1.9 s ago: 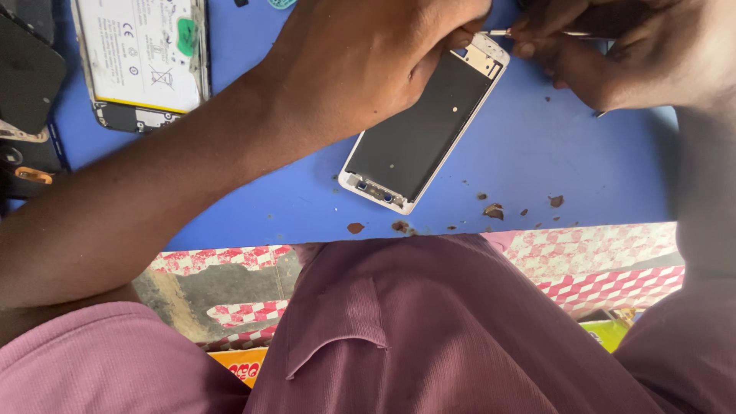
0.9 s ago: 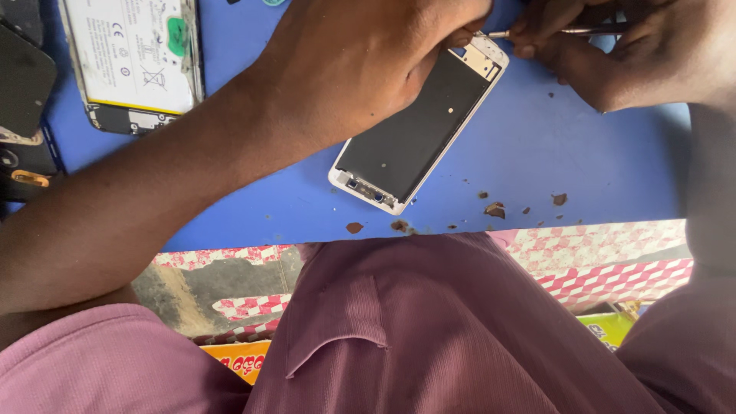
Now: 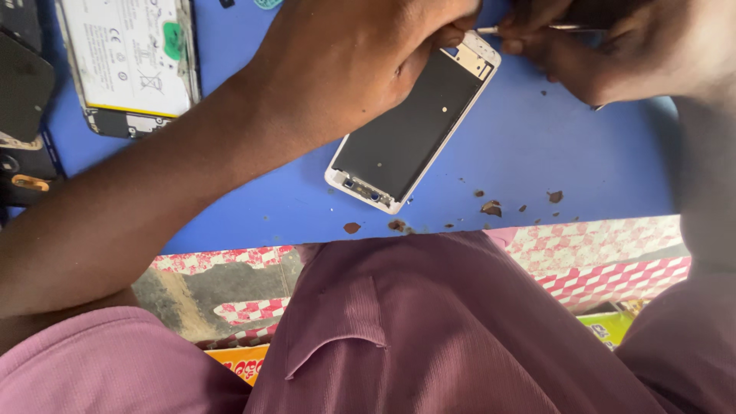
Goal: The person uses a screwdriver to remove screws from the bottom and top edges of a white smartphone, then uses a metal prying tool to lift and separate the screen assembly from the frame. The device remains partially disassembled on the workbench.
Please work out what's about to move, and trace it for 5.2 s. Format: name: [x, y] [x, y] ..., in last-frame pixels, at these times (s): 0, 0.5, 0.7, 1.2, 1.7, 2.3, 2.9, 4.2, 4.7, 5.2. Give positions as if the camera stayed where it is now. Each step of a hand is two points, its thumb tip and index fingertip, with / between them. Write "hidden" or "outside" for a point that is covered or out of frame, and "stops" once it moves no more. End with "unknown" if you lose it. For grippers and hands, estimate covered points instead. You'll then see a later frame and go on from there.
copper-handled precision screwdriver: [558, 26] [557, 29] [553, 29] [554, 29] [552, 32] [554, 30] hidden outside hidden hidden
left hand: [425, 36]/[439, 32] [431, 37]/[440, 34] [428, 35]/[440, 31] [426, 33]/[441, 28] [429, 39]/[446, 26] [432, 40]/[442, 29] [436, 35]/[440, 30] [452, 47]/[445, 39] unknown

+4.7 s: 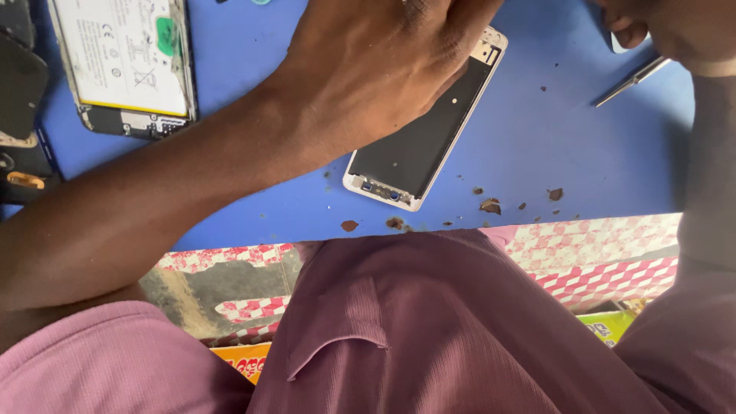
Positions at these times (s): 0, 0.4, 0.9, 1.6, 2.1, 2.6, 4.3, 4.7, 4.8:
white smartphone frame: [415, 119] [418, 123] [424, 121] [420, 103] [422, 101] [421, 104] hidden [462, 99] [456, 94]
copper-handled precision screwdriver: hidden hidden hidden [577, 19] [591, 18] [586, 10] hidden outside [541, 8]
right hand: [570, 20]/[570, 19] [564, 21]/[561, 17] [562, 21]/[557, 16] [553, 39]/[536, 31] [549, 26]/[543, 38] [542, 31]/[549, 35] [544, 30]/[540, 19] [540, 21]/[540, 5] [524, 23]/[520, 1]

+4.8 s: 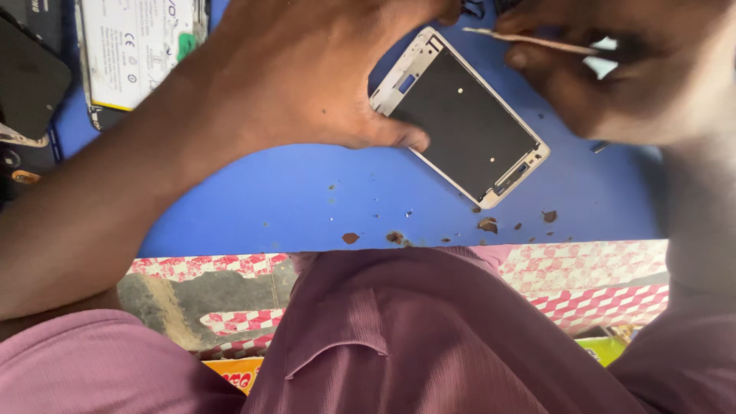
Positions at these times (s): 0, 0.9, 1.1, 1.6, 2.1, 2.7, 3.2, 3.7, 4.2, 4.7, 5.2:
copper-handled precision screwdriver: [541, 43] [513, 84] [513, 82] [515, 79] [512, 77] [495, 83] [511, 71] [515, 79] [513, 76] [492, 93] [471, 111]
left hand: [418, 139]/[439, 7] [401, 149]/[445, 18] [401, 146]/[440, 12] [403, 143]/[445, 7] [404, 142]/[435, 7] [406, 146]/[440, 13] [406, 143]/[437, 11] [404, 142]/[440, 6] [405, 144]/[438, 8] [401, 143]/[428, 25] [405, 143]/[430, 24]
right hand: [525, 55]/[521, 35] [486, 45]/[474, 56] [487, 49]/[473, 59] [483, 42]/[476, 42] [486, 48]/[474, 55] [481, 67]/[467, 66] [494, 49]/[475, 55] [499, 54]/[475, 58] [502, 55]/[478, 53] [461, 103]/[436, 100] [453, 100]/[431, 98]

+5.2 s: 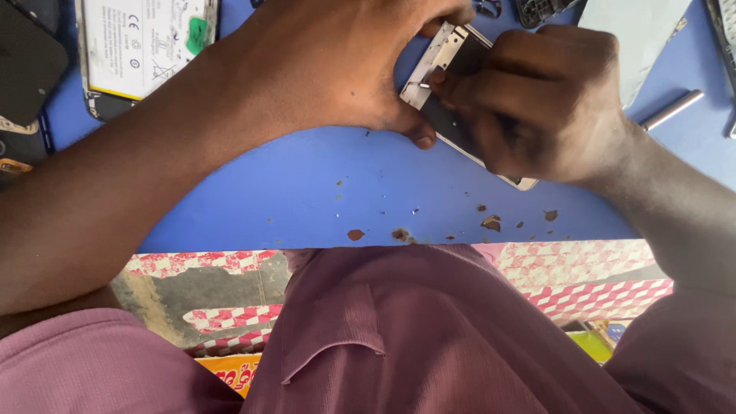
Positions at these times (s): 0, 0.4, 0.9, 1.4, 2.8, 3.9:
white smartphone frame: [471, 107] [474, 109] [286, 241] [235, 339] [276, 219] [548, 64]
copper-handled precision screwdriver: [489, 108] [489, 111] [343, 245] [218, 360] hidden [556, 49]
left hand: [420, 139]/[454, 19] [423, 143]/[455, 23] [270, 285]/[213, 229] [149, 368]/[152, 344] [271, 276]/[216, 206] [434, 105]/outside
right hand: [470, 97]/[449, 94] [468, 103]/[445, 96] [279, 254]/[247, 251] [216, 373]/[186, 389] [307, 251]/[289, 248] [536, 48]/[534, 40]

